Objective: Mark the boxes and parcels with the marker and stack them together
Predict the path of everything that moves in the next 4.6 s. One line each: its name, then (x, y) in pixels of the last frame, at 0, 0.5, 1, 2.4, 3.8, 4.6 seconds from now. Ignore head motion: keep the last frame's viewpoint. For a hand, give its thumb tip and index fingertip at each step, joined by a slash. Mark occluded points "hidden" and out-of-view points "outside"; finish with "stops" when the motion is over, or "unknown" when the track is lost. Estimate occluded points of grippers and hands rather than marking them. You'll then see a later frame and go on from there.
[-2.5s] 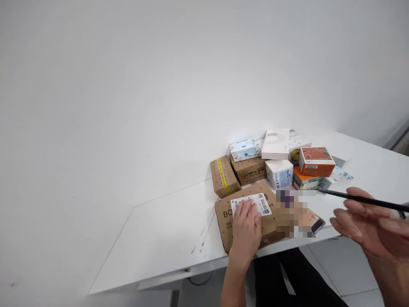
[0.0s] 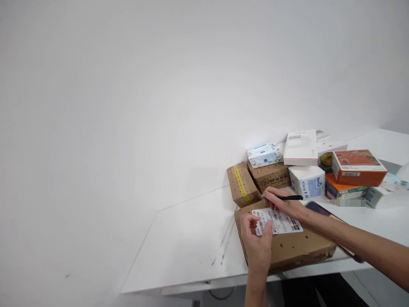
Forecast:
black marker pen: (286, 198) (287, 197) (287, 196) (290, 188) (295, 190) (359, 223)
left hand: (265, 220)/(261, 223) (245, 212)/(232, 203) (231, 218)/(204, 218) (275, 218)/(279, 210) (283, 221)/(279, 209) (285, 218)/(281, 210)
right hand: (264, 193)/(268, 203) (266, 193)/(267, 202) (267, 192)/(268, 201) (270, 187)/(270, 193) (273, 185)/(277, 196) (354, 211)/(334, 206)

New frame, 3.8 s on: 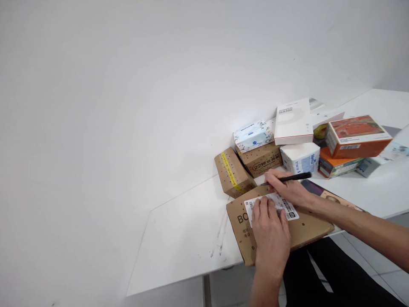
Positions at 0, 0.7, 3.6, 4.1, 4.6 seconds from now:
black marker pen: (291, 177) (353, 198) (403, 233) stops
smartphone with picture case: (334, 200) (334, 200) (297, 243) (297, 241) (299, 230)
right hand: (265, 175)/(272, 187) (349, 187)/(329, 184) (293, 218)/(268, 220) (294, 214)/(262, 220) (299, 207)/(266, 208)

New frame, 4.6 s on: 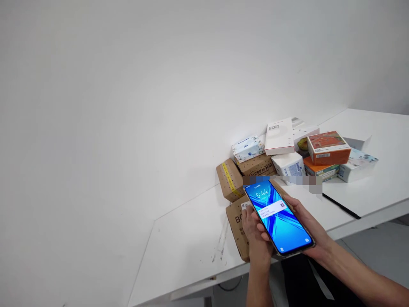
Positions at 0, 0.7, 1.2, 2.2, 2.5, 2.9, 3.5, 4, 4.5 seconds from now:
cardboard parcel with white shipping label: (256, 222) (269, 217) (267, 220) (209, 203) stops
smartphone with picture case: (278, 217) (308, 204) (314, 207) (311, 212) stops
dotted cardboard box with yellow tape: (231, 178) (231, 178) (231, 178) (231, 178) (231, 178) (234, 186) (255, 220) (264, 229) (261, 221)
right hand: (277, 199)/(255, 202) (304, 205)/(303, 196) (307, 210)/(298, 203) unknown

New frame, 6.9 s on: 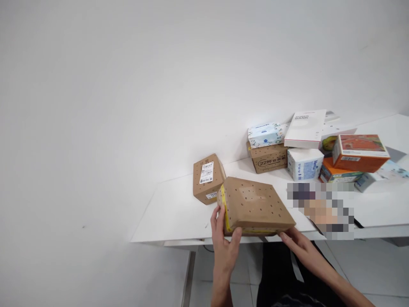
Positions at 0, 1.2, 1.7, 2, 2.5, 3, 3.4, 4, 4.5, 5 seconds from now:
black marker pen: (357, 223) (366, 217) (291, 172) (260, 165) (257, 160) (255, 160) (254, 161) (305, 158) (360, 202) (337, 196)
dotted cardboard box with yellow tape: (254, 206) (261, 199) (258, 200) (255, 203) (250, 199) (249, 198) (249, 196) (254, 198) (257, 197) (263, 195)
left hand: (235, 226)/(223, 207) (260, 223)/(260, 213) (279, 212)/(273, 201) (288, 216)/(272, 202) (281, 206)/(269, 196) (282, 207)/(267, 194) (282, 206)/(267, 193) (282, 207)/(269, 194) (282, 206)/(269, 195) (281, 204)/(271, 193)
right hand: (282, 231)/(274, 227) (358, 198)/(347, 202) (281, 164)/(279, 174) (244, 172)/(249, 174) (242, 172)/(244, 173) (240, 172)/(245, 177) (240, 172)/(245, 177) (274, 157)/(273, 161) (352, 211)/(364, 215) (336, 197)/(338, 200)

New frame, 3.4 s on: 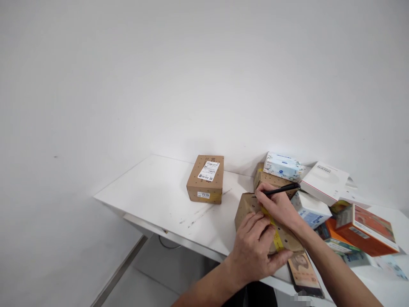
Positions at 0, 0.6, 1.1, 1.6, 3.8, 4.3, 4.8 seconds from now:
black marker pen: (279, 189) (350, 218) (349, 281) (327, 263) (339, 278) stops
smartphone with picture case: (304, 269) (304, 269) (304, 269) (304, 269) (283, 257) (351, 284) (301, 262)
dotted cardboard box with yellow tape: (267, 224) (271, 229) (276, 230) (281, 230) (251, 223) (276, 240) (266, 232)
right hand: (257, 192)/(260, 199) (308, 198)/(302, 201) (337, 286)/(347, 296) (327, 263)/(325, 267) (294, 233)/(261, 223) (377, 267)/(323, 232) (293, 266)/(298, 255)

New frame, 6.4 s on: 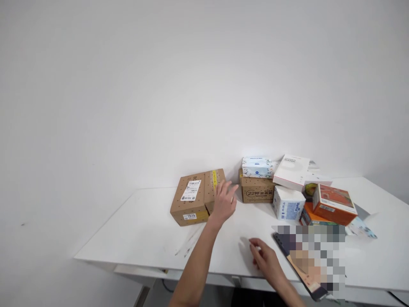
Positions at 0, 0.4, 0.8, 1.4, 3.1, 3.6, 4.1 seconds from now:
light blue patterned box: (258, 167) (261, 166) (258, 172) (241, 241) (239, 251) (239, 253) (238, 246)
left hand: (234, 196)/(238, 185) (261, 173)/(257, 156) (256, 184)/(251, 163) (241, 268)/(221, 219) (247, 274)/(221, 228) (249, 270)/(222, 228) (247, 276)/(220, 232)
right hand: (250, 243)/(249, 241) (254, 252)/(250, 251) (256, 253)/(252, 252) (258, 258)/(256, 254) unknown

